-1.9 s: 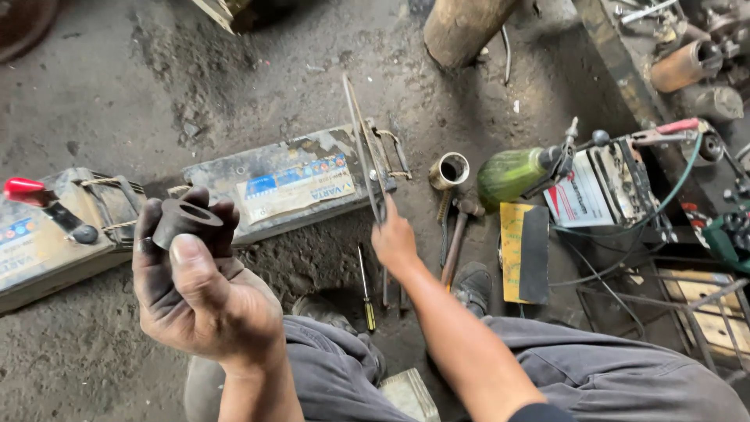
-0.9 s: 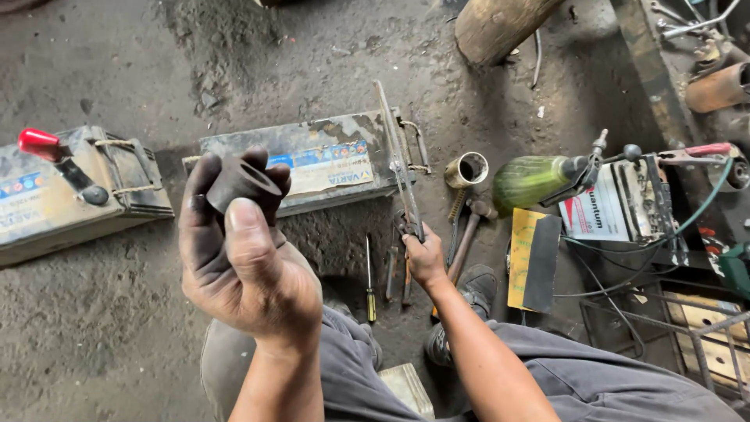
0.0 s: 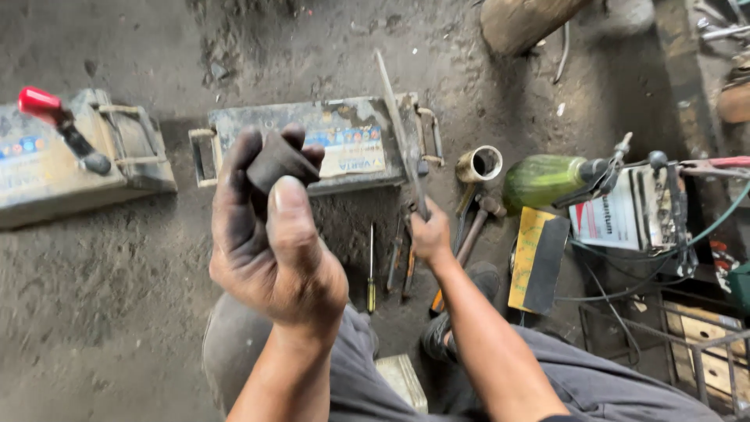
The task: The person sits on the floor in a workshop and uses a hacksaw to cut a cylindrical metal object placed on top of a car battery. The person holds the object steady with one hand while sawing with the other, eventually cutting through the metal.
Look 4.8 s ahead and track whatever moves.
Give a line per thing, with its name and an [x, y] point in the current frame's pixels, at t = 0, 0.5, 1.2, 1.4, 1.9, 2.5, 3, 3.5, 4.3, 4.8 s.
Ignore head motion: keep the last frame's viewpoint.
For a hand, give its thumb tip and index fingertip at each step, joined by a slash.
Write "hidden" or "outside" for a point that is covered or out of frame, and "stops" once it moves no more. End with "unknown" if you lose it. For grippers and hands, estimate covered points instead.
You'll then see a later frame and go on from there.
metal-frame hacksaw: [401, 136] [413, 161] [405, 158] [401, 137] [406, 149] [406, 172] [405, 163] [413, 173] [431, 135] [440, 159]
small dark hollow metal cylinder: [281, 165] [372, 135] [375, 159] [352, 142] [316, 143] [313, 155] [310, 151] [310, 144] [319, 145] [310, 142]
left hand: [279, 199]/[246, 152] [386, 125]/[376, 142] [383, 154]/[380, 150] [358, 136]/[357, 132] [320, 135]/[316, 131] [320, 138]/[315, 136] [321, 137]/[313, 130] stops
right hand: [413, 222]/[406, 219] [419, 235]/[417, 216] [417, 230]/[413, 220] [414, 219]/[413, 206] [419, 218]/[418, 220] [414, 232]/[413, 237] [408, 235]/[407, 237] [434, 250]/[430, 236] [437, 214]/[432, 200] [516, 206]/[503, 190]

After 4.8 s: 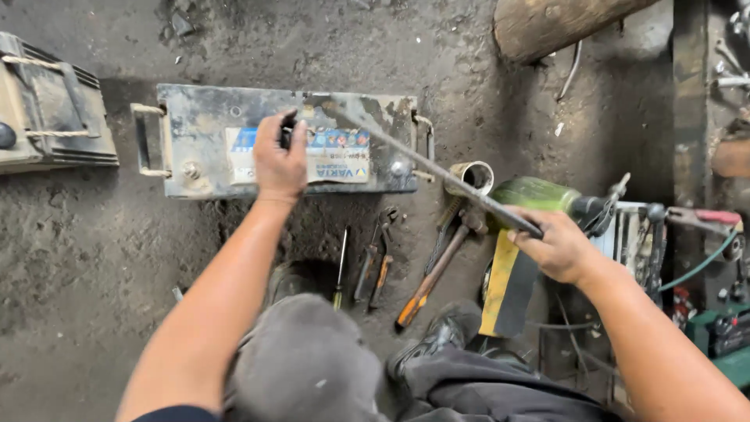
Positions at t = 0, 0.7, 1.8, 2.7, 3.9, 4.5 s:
metal-frame hacksaw: [436, 171] [400, 157] [393, 161] [405, 164] [383, 162] [397, 147]
small dark hollow metal cylinder: [287, 131] [301, 149] [304, 154] hidden hidden hidden
left hand: [302, 124]/[296, 114] [320, 135]/[296, 132] [314, 140]/[293, 136] [318, 145]/[303, 145] [311, 113]/[291, 128] [332, 77]/[318, 85]
right hand: [510, 239]/[499, 218] [484, 201]/[465, 190] [474, 190]/[462, 188] [469, 189]/[470, 189] [460, 202]/[438, 188] [443, 218]/[432, 199]

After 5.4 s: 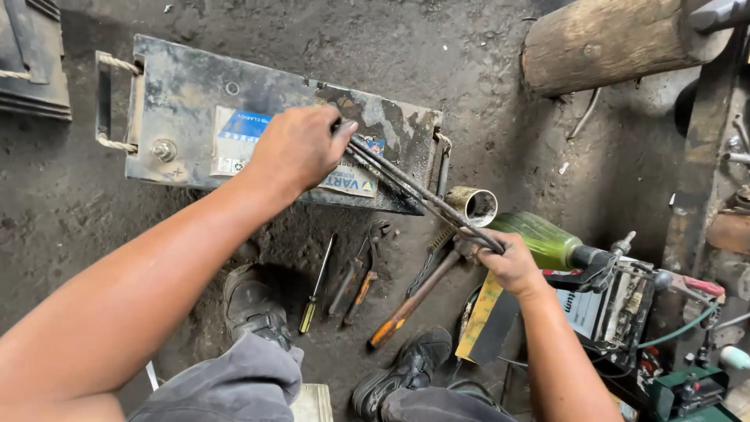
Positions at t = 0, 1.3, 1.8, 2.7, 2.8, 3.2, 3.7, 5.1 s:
metal-frame hacksaw: [416, 190] [417, 199] [431, 198] [431, 203] [423, 199] [434, 207] [421, 195] [430, 184]
left hand: [354, 127]/[334, 129] [310, 202]/[317, 204] [335, 213]/[343, 201] [325, 220]/[342, 203] [320, 219]/[339, 198] [338, 215]/[349, 198] [322, 205]/[332, 196] [344, 207]/[342, 202]
right hand: [477, 250]/[465, 238] [509, 187]/[493, 175] [504, 172]/[500, 167] [506, 174]/[500, 171] [501, 176]/[493, 171] [510, 170]/[504, 168] [508, 181]/[492, 169] [505, 164]/[500, 156]

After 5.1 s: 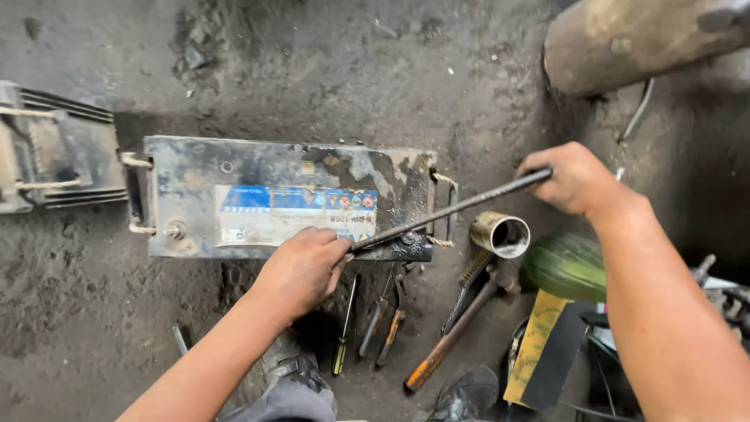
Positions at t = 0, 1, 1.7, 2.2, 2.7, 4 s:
metal-frame hacksaw: [443, 213] [445, 215] [465, 218] [450, 215] stops
left hand: [340, 258]/[339, 252] [333, 262]/[334, 252] [342, 195]/[347, 196] [331, 233]/[331, 230] [334, 244]/[334, 240] [360, 162]/[362, 161]
right hand: [526, 184]/[518, 176] [544, 212]/[525, 197] [558, 255]/[549, 248] [545, 216]/[531, 211] [544, 213]/[528, 203] [516, 292]/[511, 275]

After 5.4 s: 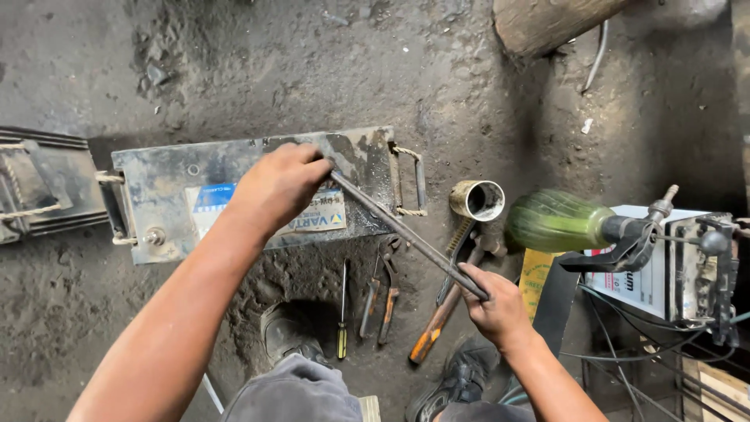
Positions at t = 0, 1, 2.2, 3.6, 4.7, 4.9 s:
metal-frame hacksaw: [401, 229] [382, 230] [357, 202] [388, 214] [390, 213] [384, 224]
left hand: [324, 171]/[320, 175] [311, 167]/[309, 169] [284, 142]/[277, 146] [289, 195]/[275, 199] [310, 284]/[298, 286] [303, 289]/[292, 293]
right hand: [460, 281]/[460, 268] [457, 287]/[448, 262] [435, 283]/[425, 245] [460, 261]/[466, 238] [437, 162]/[472, 158] [434, 170]/[462, 169]

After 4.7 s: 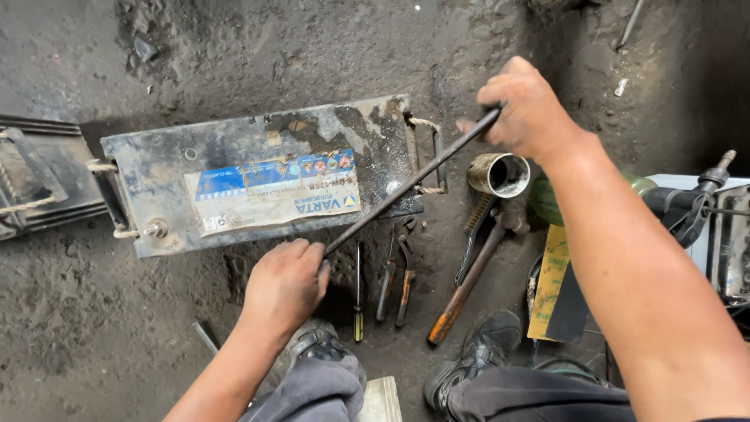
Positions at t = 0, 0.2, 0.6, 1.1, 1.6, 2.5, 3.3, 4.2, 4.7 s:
metal-frame hacksaw: [405, 188] [400, 199] [400, 189] [428, 166] [411, 180] [411, 191] [414, 189] [359, 147] [390, 173]
left hand: [322, 266]/[310, 269] [315, 272]/[304, 276] [327, 264]/[312, 261] [346, 245]/[334, 240] [330, 258]/[320, 251] [303, 148]/[299, 157] [319, 133]/[319, 146] [273, 78]/[274, 84] [306, 89]/[307, 100]
right hand: [457, 129]/[497, 123] [453, 138]/[485, 136] [454, 124]/[494, 119] [477, 104]/[515, 99] [488, 121]/[481, 108] [484, 246]/[483, 236] [474, 252]/[475, 250] [426, 229]/[426, 227] [440, 244]/[446, 248]

